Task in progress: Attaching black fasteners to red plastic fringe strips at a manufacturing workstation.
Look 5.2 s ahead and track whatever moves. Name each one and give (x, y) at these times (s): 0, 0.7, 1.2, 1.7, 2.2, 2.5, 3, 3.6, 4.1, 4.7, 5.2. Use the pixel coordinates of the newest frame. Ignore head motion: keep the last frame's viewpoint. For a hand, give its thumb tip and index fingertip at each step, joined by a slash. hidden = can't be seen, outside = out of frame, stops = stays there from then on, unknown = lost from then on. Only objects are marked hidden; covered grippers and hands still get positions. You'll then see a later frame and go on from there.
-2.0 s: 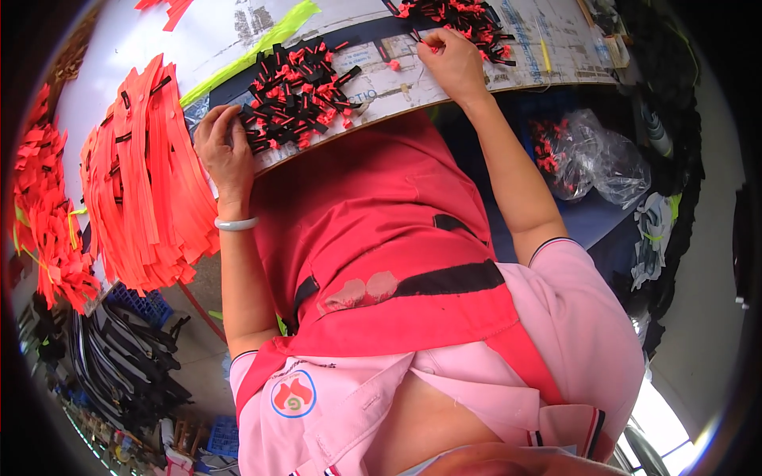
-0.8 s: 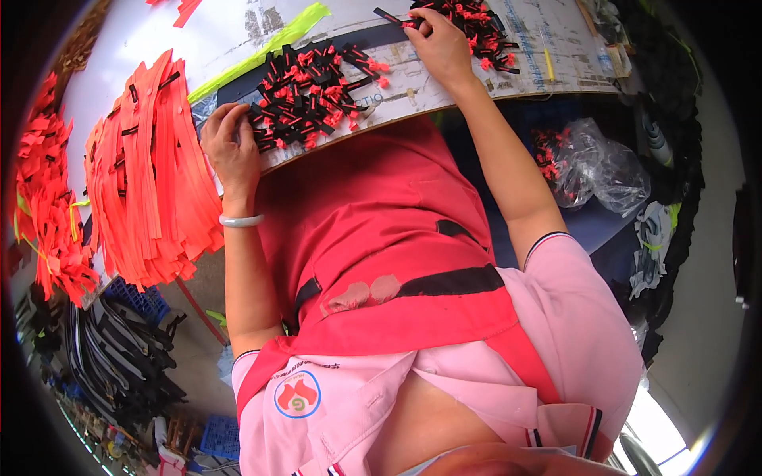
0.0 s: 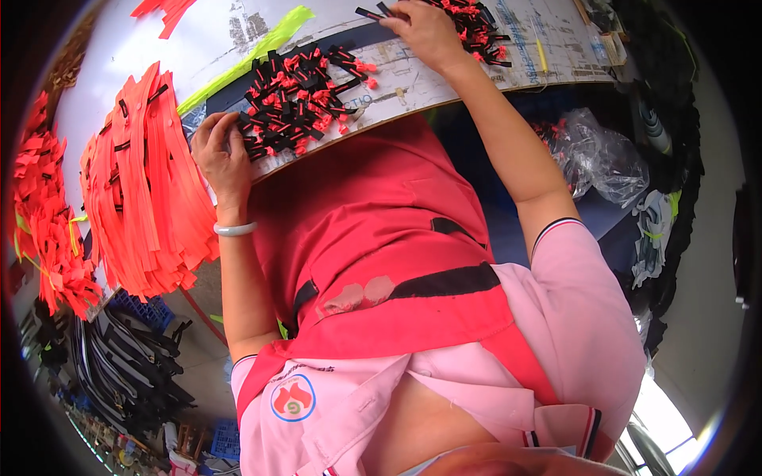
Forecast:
black fastener with red clip: hidden hidden (386, 60) (375, 72) (372, 73) (380, 72) (375, 74) (370, 77) (355, 81) (362, 90) (362, 90)
right hand: (387, 21)/(396, 12) (338, 71)/(342, 53) (406, 64)/(406, 40) (403, 67)/(409, 55) (382, 78)/(388, 65) (384, 67)/(388, 60) (345, 82)/(347, 73) (366, 65)/(368, 57) (347, 62)/(350, 51) (405, 65)/(407, 59) (401, 64)/(400, 54)

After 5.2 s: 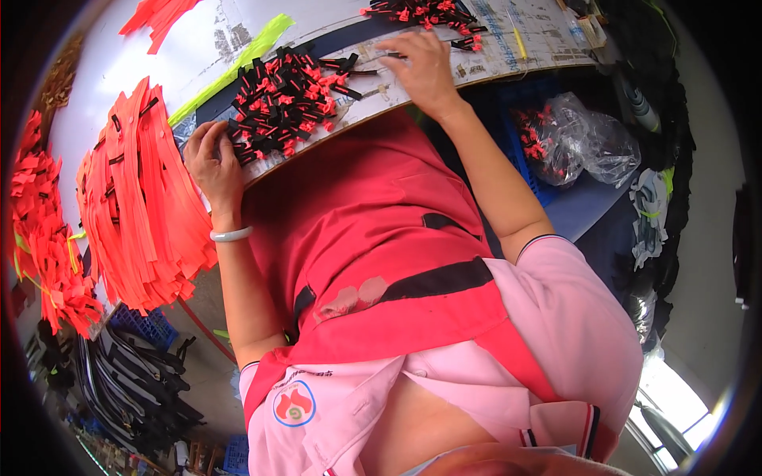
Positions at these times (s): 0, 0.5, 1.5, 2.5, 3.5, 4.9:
right hand: (382, 62)/(380, 53) (363, 79)/(364, 63) (310, 94)/(312, 59) (407, 36)/(414, 21) (359, 75)/(350, 65) (418, 55)/(417, 47)

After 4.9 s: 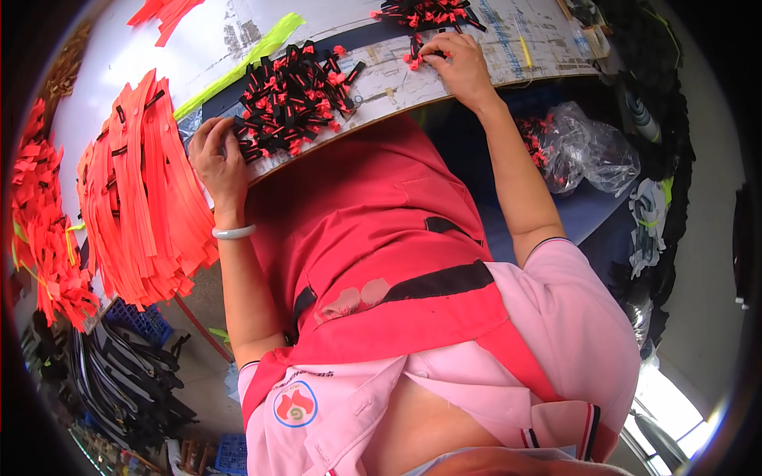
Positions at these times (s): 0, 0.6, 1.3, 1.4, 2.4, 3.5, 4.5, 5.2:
black fastener with red clip: (414, 51) (415, 49) (377, 71) (357, 75) hidden hidden hidden hidden
black fastener with red clip: hidden hidden hidden hidden hidden hidden (441, 57) (419, 57)
right hand: (425, 59)/(425, 52) (414, 54)/(424, 49) (391, 68)/(401, 65) (370, 72)/(378, 67) (410, 28)/(417, 11) (432, 52)/(436, 43) (363, 64)/(365, 54) (429, 62)/(432, 58)

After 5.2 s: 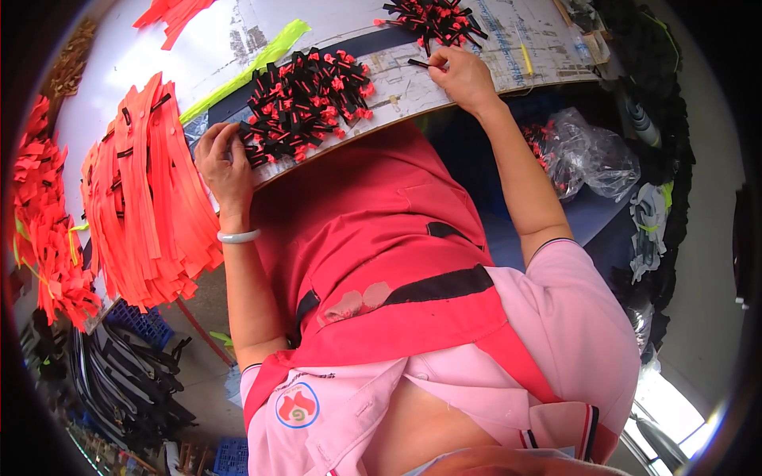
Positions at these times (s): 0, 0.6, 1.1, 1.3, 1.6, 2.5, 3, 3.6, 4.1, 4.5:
black fastener with red clip: (423, 64) (368, 60) (368, 60) (368, 60) (368, 60) (368, 60) (368, 60) (368, 60) hidden hidden
black fastener with red clip: hidden hidden hidden hidden hidden (463, 69) (462, 70) (429, 89) hidden hidden
black fastener with red clip: hidden hidden hidden hidden hidden hidden hidden hidden (453, 48) (423, 71)
right hand: (432, 69)/(435, 65) (423, 34)/(439, 28) (422, 44)/(431, 37) (420, 42)/(426, 37) (424, 53)/(428, 51) (391, 84)/(394, 75) (461, 59)/(476, 62) (434, 75)/(438, 75) (437, 48)/(459, 45) (427, 84)/(436, 81)

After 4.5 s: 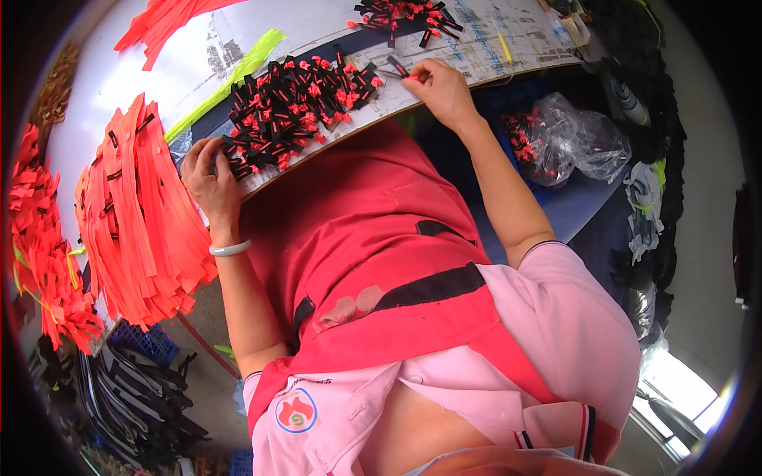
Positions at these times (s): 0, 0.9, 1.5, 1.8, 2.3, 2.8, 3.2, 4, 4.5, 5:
black fastener with red clip: hidden (446, 17) (439, 33) (426, 70) stops
right hand: (406, 82)/(415, 78) (411, 43)/(419, 40) (434, 45)/(440, 41) (404, 46)/(409, 37) (377, 31)/(388, 25) (365, 51)/(373, 49) (400, 25)/(410, 20) (392, 23)/(389, 14) (381, 42)/(379, 39) (391, 16)/(392, 11)

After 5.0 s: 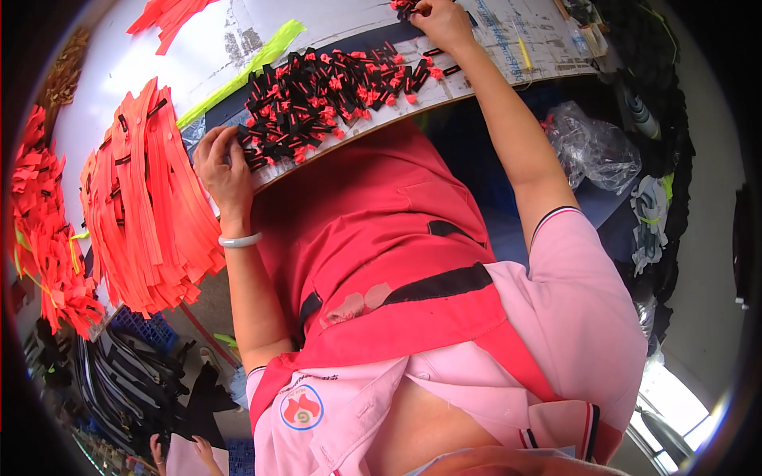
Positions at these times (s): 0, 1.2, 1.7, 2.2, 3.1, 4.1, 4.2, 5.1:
black fastener with red clip: hidden (435, 9) (462, 15) (467, 32) hidden hidden hidden hidden
right hand: (415, 13)/(416, 8) (430, 14)/(436, 9) (471, 10)/(464, 12) (466, 11)/(454, 10) (451, 8)/(451, 7) (414, 35)/(412, 33) (427, 23)/(428, 20) (462, 9)/(462, 13)

